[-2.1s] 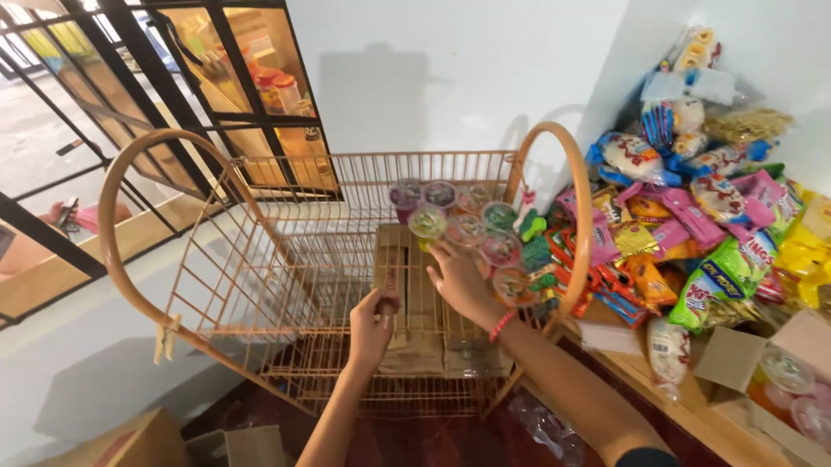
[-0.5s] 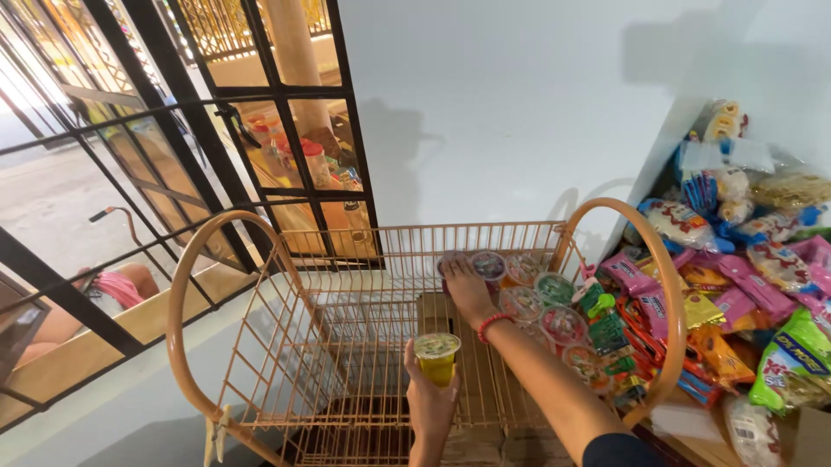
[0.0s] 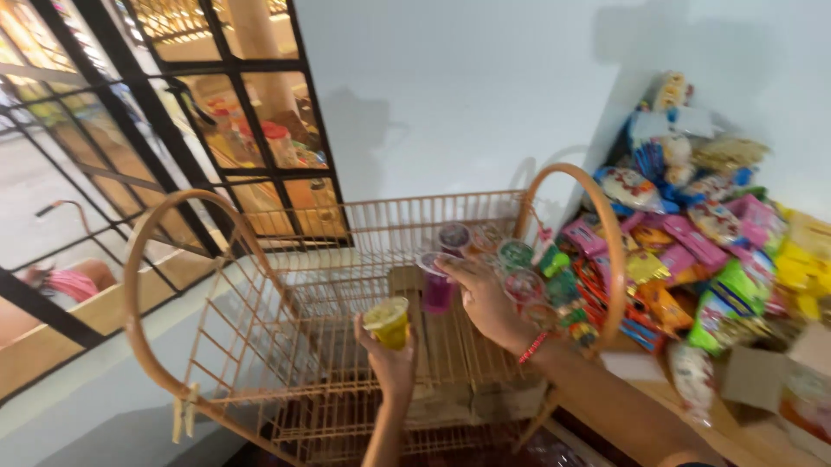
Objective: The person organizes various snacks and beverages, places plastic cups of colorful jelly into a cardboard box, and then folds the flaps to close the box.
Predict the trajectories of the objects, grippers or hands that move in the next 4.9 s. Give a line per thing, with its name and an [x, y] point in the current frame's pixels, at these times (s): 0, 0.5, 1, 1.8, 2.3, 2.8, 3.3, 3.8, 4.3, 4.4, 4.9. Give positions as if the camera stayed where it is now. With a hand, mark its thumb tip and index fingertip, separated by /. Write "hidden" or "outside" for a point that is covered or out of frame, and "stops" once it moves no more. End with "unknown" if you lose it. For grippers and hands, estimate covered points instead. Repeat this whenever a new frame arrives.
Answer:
yellow jelly cup: [388, 323] [467, 357] [679, 397] outside outside outside outside outside outside outside outside
purple jelly cup: [439, 282] [531, 361] [698, 431] outside outside outside outside stops
left hand: [411, 326]/[357, 311] [489, 369]/[429, 329] [683, 421]/[621, 353] outside outside outside outside outside outside outside outside
right hand: [466, 287]/[437, 260] [565, 361]/[553, 360] [729, 436]/[707, 413] outside outside outside outside outside outside outside outside

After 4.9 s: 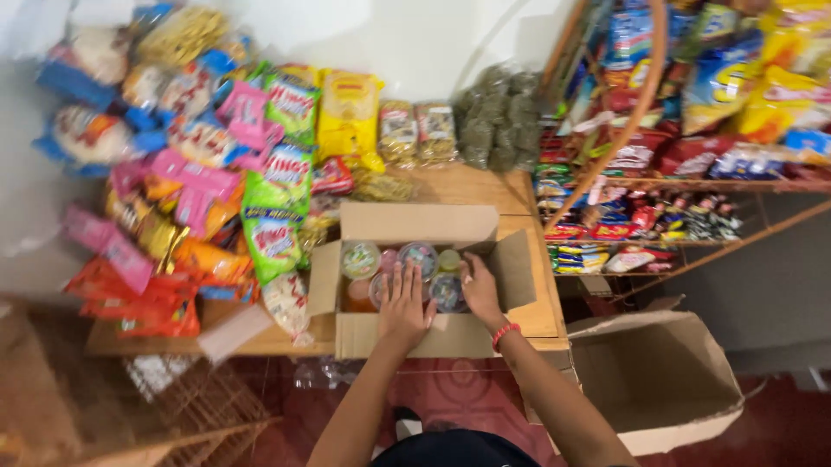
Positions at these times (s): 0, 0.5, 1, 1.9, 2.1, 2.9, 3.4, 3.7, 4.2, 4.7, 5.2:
purple jelly cup: outside outside outside outside outside outside outside outside outside outside [394, 314]
orange jelly cup: outside outside outside outside outside outside outside outside outside [291, 425] [494, 276]
left hand: [435, 301]/[415, 265] [343, 356]/[342, 328] outside outside outside outside outside outside outside outside/[131, 460] [401, 325]/[379, 295]
right hand: [459, 264]/[462, 254] [341, 315]/[332, 311] outside outside outside outside outside outside outside [298, 413]/[284, 383] [482, 292]/[509, 277]

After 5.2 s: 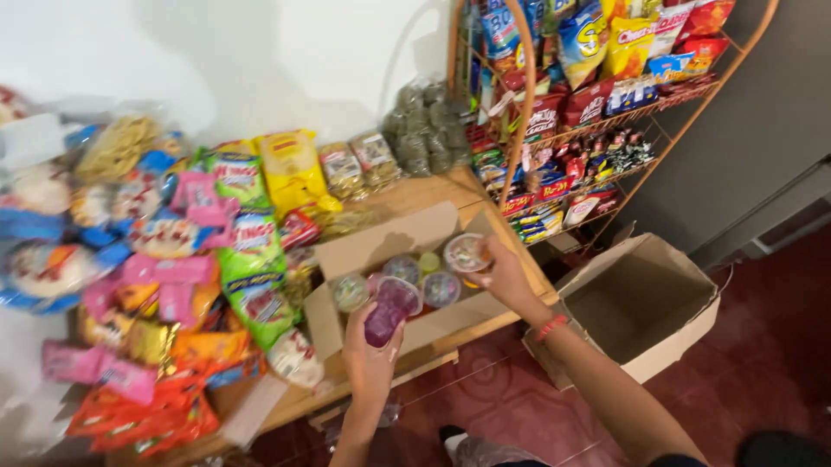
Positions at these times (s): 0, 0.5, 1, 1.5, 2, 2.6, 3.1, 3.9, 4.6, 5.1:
purple jelly cup: [391, 310] [406, 281] [448, 264] [462, 276] [458, 266] [462, 275] [466, 282] [458, 280] stops
orange jelly cup: [467, 257] [450, 246] [446, 244] [449, 252] stops
clear packet of straws: [255, 411] [255, 411] [255, 411] [255, 411] [255, 411] [255, 411] [255, 411] [255, 411] [255, 411] [304, 342]
left hand: [401, 323]/[373, 303] [416, 288]/[390, 280] [453, 272]/[432, 260] [464, 274]/[450, 268] [469, 271]/[454, 259] [452, 298]/[445, 263] [450, 302]/[440, 261] [398, 322]/[380, 296] [275, 441]/[261, 423] [274, 376]/[275, 368]
right hand: [462, 274]/[480, 252] [460, 260]/[454, 239] [471, 262]/[452, 250] [482, 279]/[464, 260] [470, 285]/[462, 252] [470, 285]/[450, 264] [472, 295]/[450, 269] [409, 305]/[391, 287] [304, 412]/[285, 411] [308, 356]/[301, 336]

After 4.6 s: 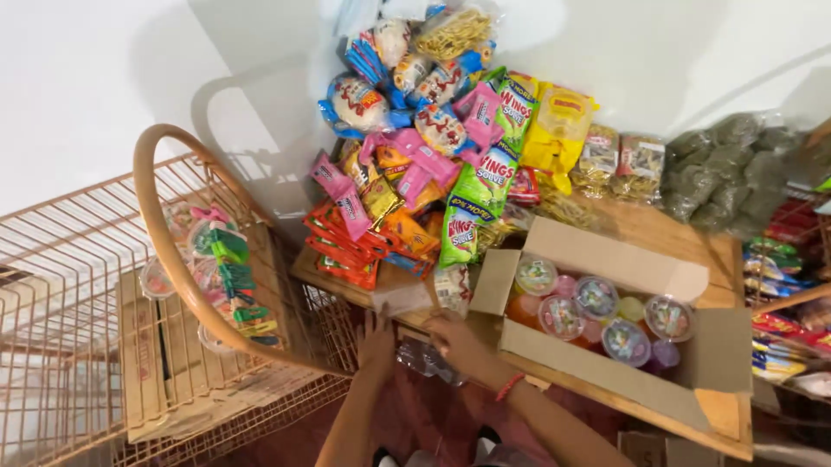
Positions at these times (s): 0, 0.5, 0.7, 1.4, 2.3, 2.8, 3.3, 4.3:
clear packet of straws: [401, 298] [477, 288] [540, 283] [532, 303] [513, 301] hidden hidden hidden
small cardboard box with red symbols: [604, 322] [604, 322] [604, 322] [604, 322] [604, 322] [604, 322] [593, 292] [588, 282]
left hand: [390, 333]/[389, 312] [438, 296]/[443, 291] [486, 295]/[495, 280] [516, 303]/[519, 295] [503, 303]/[512, 297] [485, 326]/[516, 307] [505, 290]/[480, 257] [537, 288]/[534, 257]
right hand: [436, 340]/[424, 327] [482, 308]/[484, 285] [543, 297]/[546, 288] [539, 325]/[536, 299] [527, 325]/[519, 306] [581, 384]/[578, 348] [684, 355]/[758, 334] [651, 265]/[706, 254]

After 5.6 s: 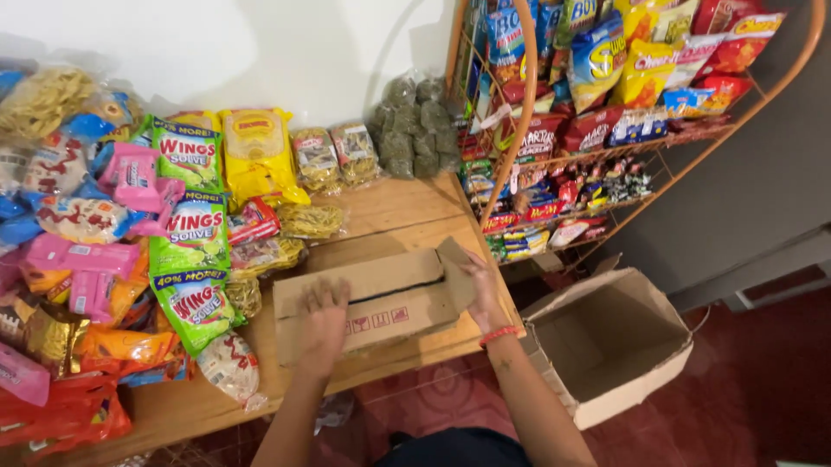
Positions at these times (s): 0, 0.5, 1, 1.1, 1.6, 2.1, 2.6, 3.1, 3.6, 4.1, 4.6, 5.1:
small cardboard box with red symbols: [370, 302] [363, 309] [364, 305] [365, 306] [365, 313] [369, 317] [371, 323] [364, 314] [378, 319] [379, 351] [376, 419] outside
left hand: [334, 314]/[341, 279] [414, 319]/[405, 299] [436, 326]/[419, 288] [441, 323]/[420, 287] [446, 321]/[422, 306] [444, 340]/[431, 335] [439, 330]/[434, 312] [395, 309]/[391, 283] [304, 312]/[290, 293] [308, 383]/[284, 382] outside/[299, 452] outside
right hand: [463, 268]/[457, 250] [418, 288]/[417, 264] [424, 289]/[414, 261] [424, 289]/[416, 262] [431, 287]/[419, 257] [432, 300]/[418, 259] [432, 301]/[419, 260] [418, 285]/[418, 261] [431, 281]/[448, 265] [453, 327]/[467, 323] [426, 391]/[439, 367] outside

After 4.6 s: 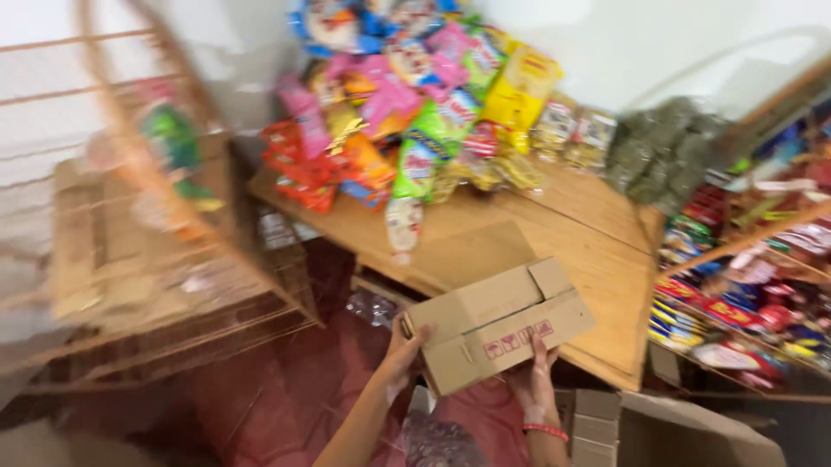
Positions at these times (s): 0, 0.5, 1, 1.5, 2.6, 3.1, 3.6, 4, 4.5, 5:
small cardboard box with red symbols: [496, 324] [284, 442] outside outside [18, 298] [47, 271] [42, 275] stops
left hand: [426, 327]/[409, 312] outside outside outside [33, 353]/[41, 371] [83, 336]/[78, 332] outside outside outside outside
right hand: [537, 338]/[549, 333] [334, 432]/[356, 400] outside/[107, 466] outside/[26, 377] [43, 386]/[19, 347] [76, 372]/[54, 342] outside outside outside outside

